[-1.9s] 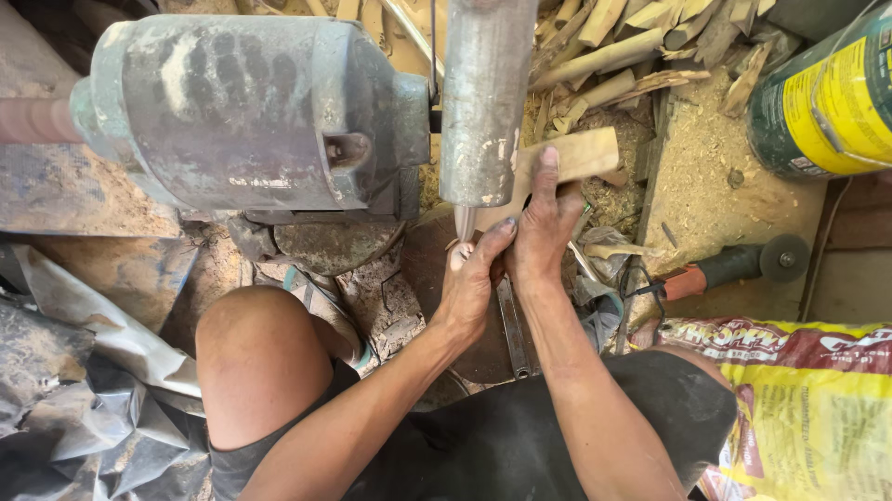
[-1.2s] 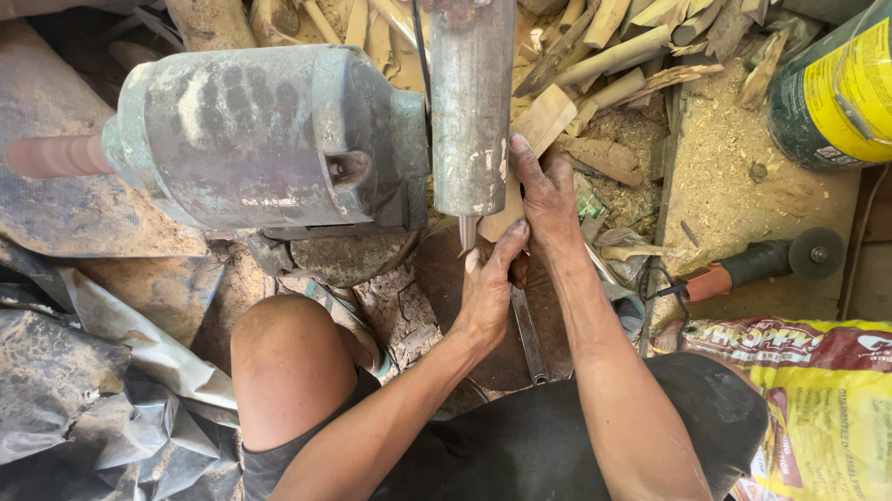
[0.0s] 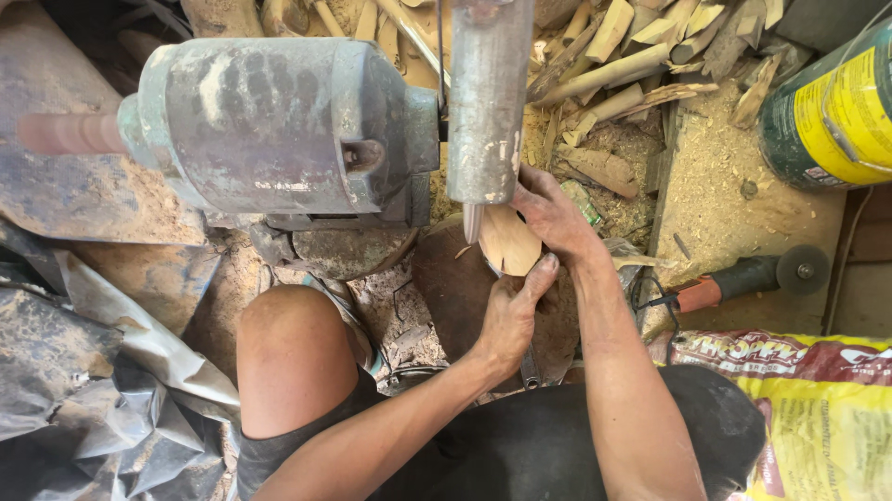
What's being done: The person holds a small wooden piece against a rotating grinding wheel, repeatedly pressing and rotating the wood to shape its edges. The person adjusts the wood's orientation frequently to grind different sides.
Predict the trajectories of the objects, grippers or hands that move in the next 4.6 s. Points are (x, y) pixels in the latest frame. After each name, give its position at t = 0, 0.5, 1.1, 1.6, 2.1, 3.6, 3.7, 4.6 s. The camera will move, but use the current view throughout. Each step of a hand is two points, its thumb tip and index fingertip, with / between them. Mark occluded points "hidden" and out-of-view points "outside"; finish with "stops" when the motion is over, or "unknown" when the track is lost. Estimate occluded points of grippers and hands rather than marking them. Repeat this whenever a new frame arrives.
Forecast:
curved wooden handle piece: (510, 230) (557, 178) (555, 197) (557, 189) (547, 174) (564, 208) (561, 202) (553, 193)
left hand: (546, 265)/(555, 273) (540, 241)/(547, 252) (539, 244)/(553, 256) (530, 236)/(540, 253) (538, 235)/(547, 250) (521, 239)/(526, 249) (523, 236)/(524, 250) (581, 310)/(570, 295)
right hand: (499, 185)/(485, 172) (568, 163)/(557, 152) (558, 203)/(556, 185) (548, 198)/(546, 189) (542, 186)/(548, 158) (558, 209)/(553, 216) (557, 210)/(558, 203) (552, 202)/(551, 172)

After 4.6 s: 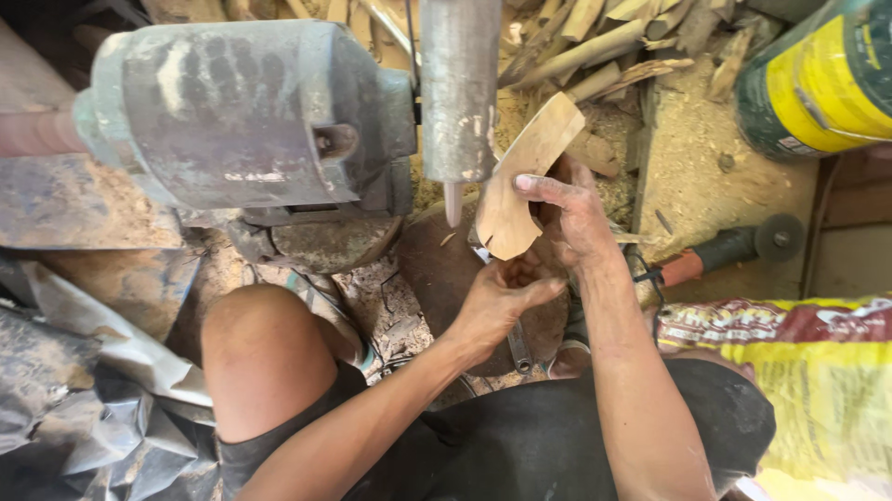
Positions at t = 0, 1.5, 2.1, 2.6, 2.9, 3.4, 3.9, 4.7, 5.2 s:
curved wooden handle piece: (525, 170) (513, 310) (496, 255) (491, 239) (489, 239) (497, 236) (520, 240) (514, 208) (518, 201)
left hand: (559, 286)/(548, 272) (488, 267)/(477, 252) (498, 287)/(504, 278) (503, 261)/(505, 260) (498, 259)/(499, 245) (509, 255)/(515, 254) (536, 258)/(539, 240) (526, 210)/(535, 200) (530, 203)/(534, 189)
right hand: (524, 178)/(523, 149) (519, 313)/(527, 251) (511, 238)/(503, 206) (500, 213)/(491, 187) (497, 212)/(487, 187) (499, 211)/(488, 184) (519, 225)/(502, 200) (542, 264)/(563, 204) (562, 242)/(560, 185)

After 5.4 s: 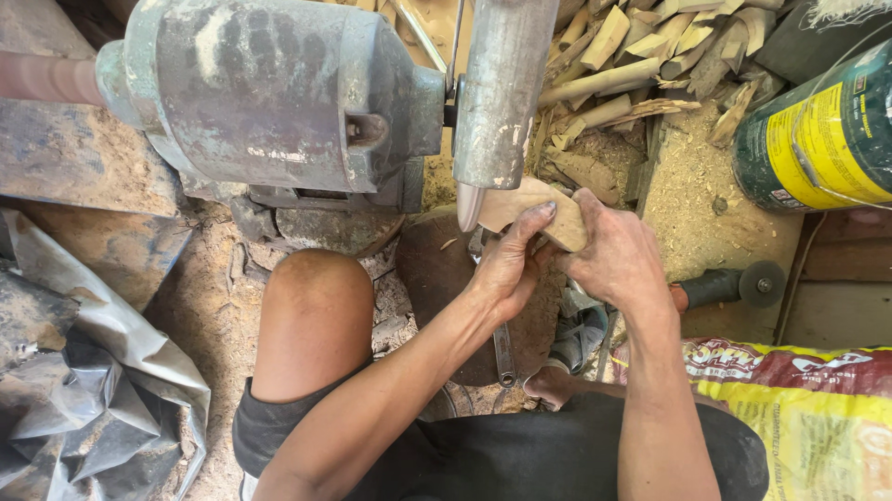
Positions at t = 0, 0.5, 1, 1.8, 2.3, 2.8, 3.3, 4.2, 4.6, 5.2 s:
curved wooden handle piece: (532, 206) (530, 205) (545, 223) (535, 218) (541, 191) (540, 174) (528, 169) (545, 177) (548, 200) (567, 236)
left hand: (545, 214)/(548, 199) (542, 212)/(547, 198) (534, 226)/(548, 220) (521, 218)/(534, 213) (532, 206)/(542, 199) (537, 198)/(547, 189) (539, 190)/(548, 177) (537, 201)/(555, 201) (533, 208)/(543, 206) (560, 278)/(545, 236)
right hand: (564, 259)/(577, 202) (564, 251)/(575, 203) (565, 280)/(590, 238) (555, 271)/(582, 211) (587, 232)/(582, 165) (582, 211)/(569, 135) (585, 168)/(537, 112) (590, 214)/(579, 161) (578, 251)/(590, 204) (601, 253)/(605, 228)

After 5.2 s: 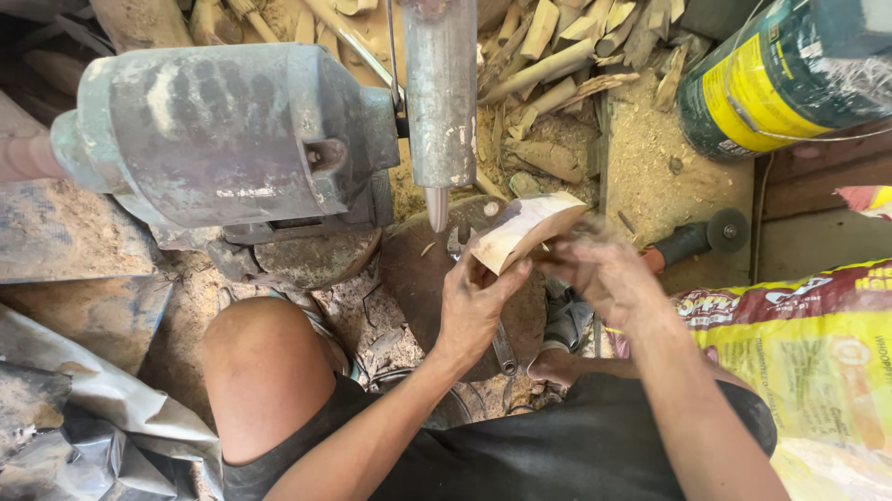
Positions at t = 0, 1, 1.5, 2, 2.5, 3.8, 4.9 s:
curved wooden handle piece: (525, 230) (482, 166) (482, 155) (490, 157) (504, 176) (505, 177) (484, 163)
left hand: (526, 270)/(506, 233) (482, 228)/(492, 238) (480, 222)/(491, 228) (481, 218)/(486, 225) (479, 227)/(478, 236) (476, 225)/(478, 237) (498, 226)/(503, 242)
right hand: (561, 239)/(563, 215) (476, 199)/(469, 182) (472, 188)/(465, 172) (476, 185)/(472, 176) (486, 197)/(484, 195) (486, 199)/(483, 190) (478, 190)/(472, 158)

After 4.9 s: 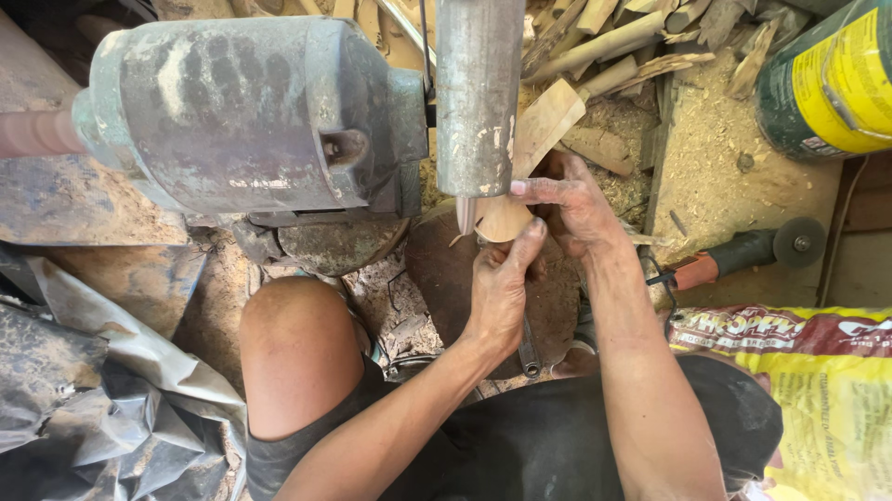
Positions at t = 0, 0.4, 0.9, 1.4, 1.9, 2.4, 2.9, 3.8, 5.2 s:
curved wooden handle piece: (527, 156) (546, 167) (555, 204) (593, 227) (596, 297) (565, 326) (553, 312) (541, 292) (492, 230)
left hand: (536, 228)/(540, 245) (524, 228)/(519, 243) (506, 232)/(499, 251) (556, 295)/(544, 269) (542, 364)/(553, 290) (495, 286)/(507, 258) (475, 279)/(510, 277) (528, 331)/(511, 276) (506, 287)/(505, 246)
right hand: (517, 186)/(515, 148) (528, 194)/(526, 174) (528, 211)/(526, 208) (611, 247)/(592, 212) (625, 336)/(583, 233) (763, 367)/(614, 325) (567, 334)/(551, 284) (592, 327)/(568, 241) (514, 164)/(505, 130)

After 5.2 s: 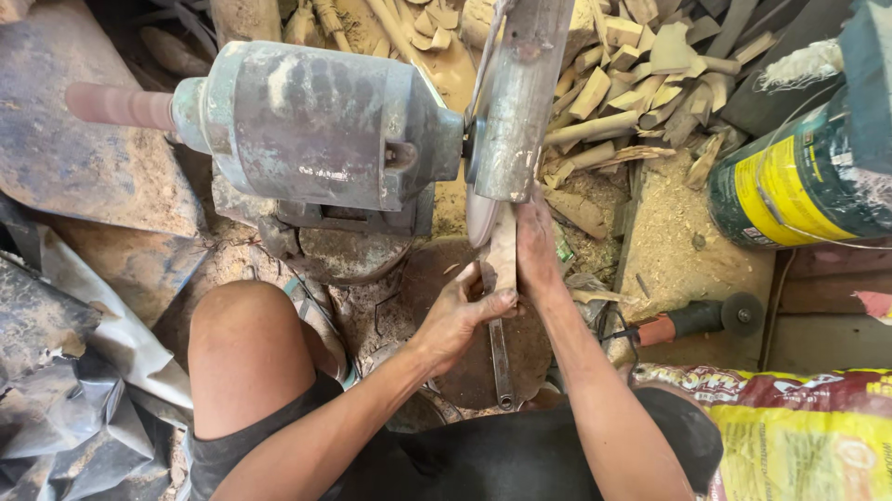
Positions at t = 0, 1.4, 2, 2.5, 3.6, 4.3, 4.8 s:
curved wooden handle piece: (500, 250) (496, 276) (498, 259) (505, 253) (494, 272) (505, 256) (505, 255)
left hand: (511, 295)/(508, 268) (508, 327)/(506, 296) (519, 296)/(512, 271) (516, 272)/(514, 262) (514, 321)/(506, 295) (523, 281)/(517, 262) (521, 270)/(518, 265)
right hand: (528, 196)/(517, 174) (512, 211)/(498, 197) (506, 199)/(498, 192) (505, 188)/(501, 174) (512, 212)/(504, 186) (510, 190)/(503, 182) (511, 177)/(504, 174)

